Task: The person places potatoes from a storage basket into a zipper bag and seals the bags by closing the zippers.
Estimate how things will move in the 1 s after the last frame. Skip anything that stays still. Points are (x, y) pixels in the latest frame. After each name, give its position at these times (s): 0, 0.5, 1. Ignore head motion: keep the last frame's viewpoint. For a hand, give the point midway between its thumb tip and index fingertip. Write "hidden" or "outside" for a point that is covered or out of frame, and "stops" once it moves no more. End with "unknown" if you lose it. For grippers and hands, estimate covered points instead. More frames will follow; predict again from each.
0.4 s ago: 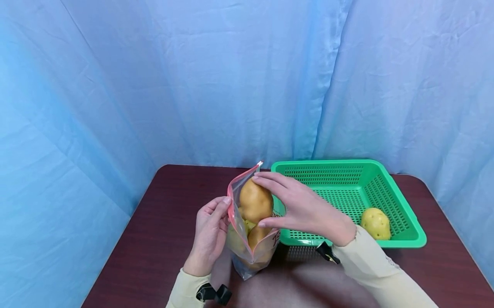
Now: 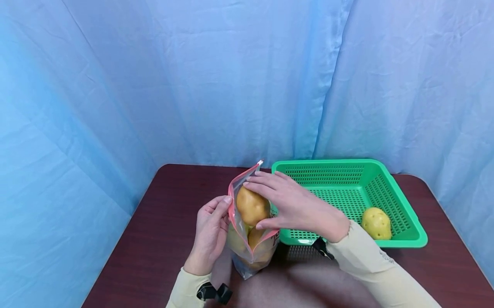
brown potato: (253, 205) (256, 216) (256, 216)
right hand: (255, 207) (268, 200) (311, 204)

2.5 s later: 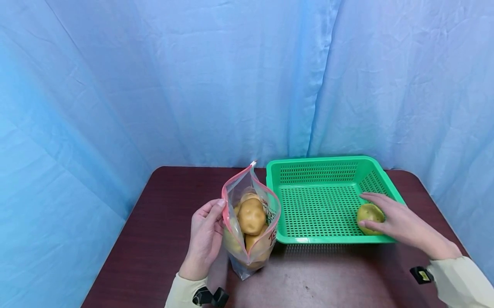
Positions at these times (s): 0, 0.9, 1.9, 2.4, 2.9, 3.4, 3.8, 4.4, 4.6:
yellow potato: (370, 219) (349, 219) (347, 211) (347, 210) (349, 207) (348, 206) (346, 205) (332, 202) (325, 202)
right hand: (361, 208) (342, 210) (345, 206) (345, 209) (346, 206) (346, 204) (343, 203) (332, 202) (326, 201)

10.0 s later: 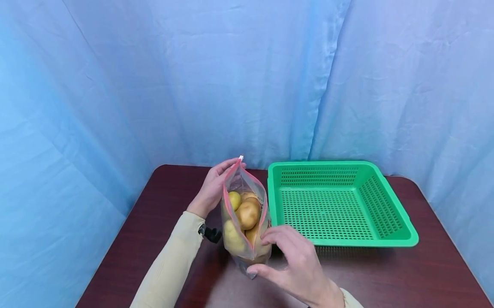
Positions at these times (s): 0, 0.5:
left hand: (245, 162) (231, 161)
right hand: (260, 253) (265, 242)

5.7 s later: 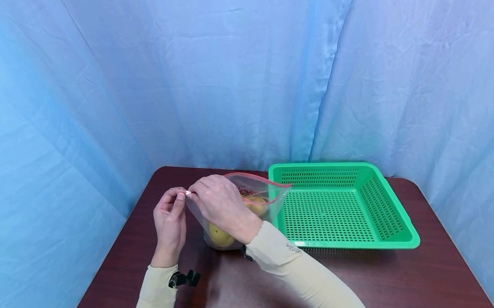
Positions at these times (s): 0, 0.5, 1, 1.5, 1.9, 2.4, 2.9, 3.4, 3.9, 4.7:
right hand: (195, 192) (202, 192) (208, 192) (211, 192) (214, 192) (219, 191) (222, 191) (226, 192) (229, 193) (232, 191)

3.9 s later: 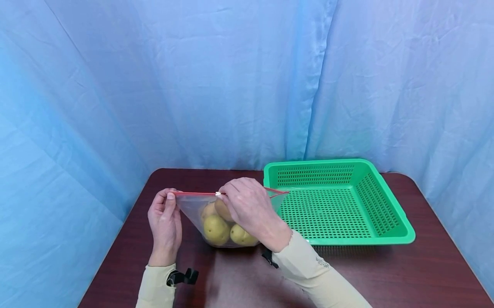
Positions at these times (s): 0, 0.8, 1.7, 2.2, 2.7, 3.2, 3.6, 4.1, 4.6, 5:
right hand: (224, 193) (227, 192) (235, 192) (239, 192) (243, 193) (245, 192) (248, 192) (251, 193) (254, 193) (255, 193)

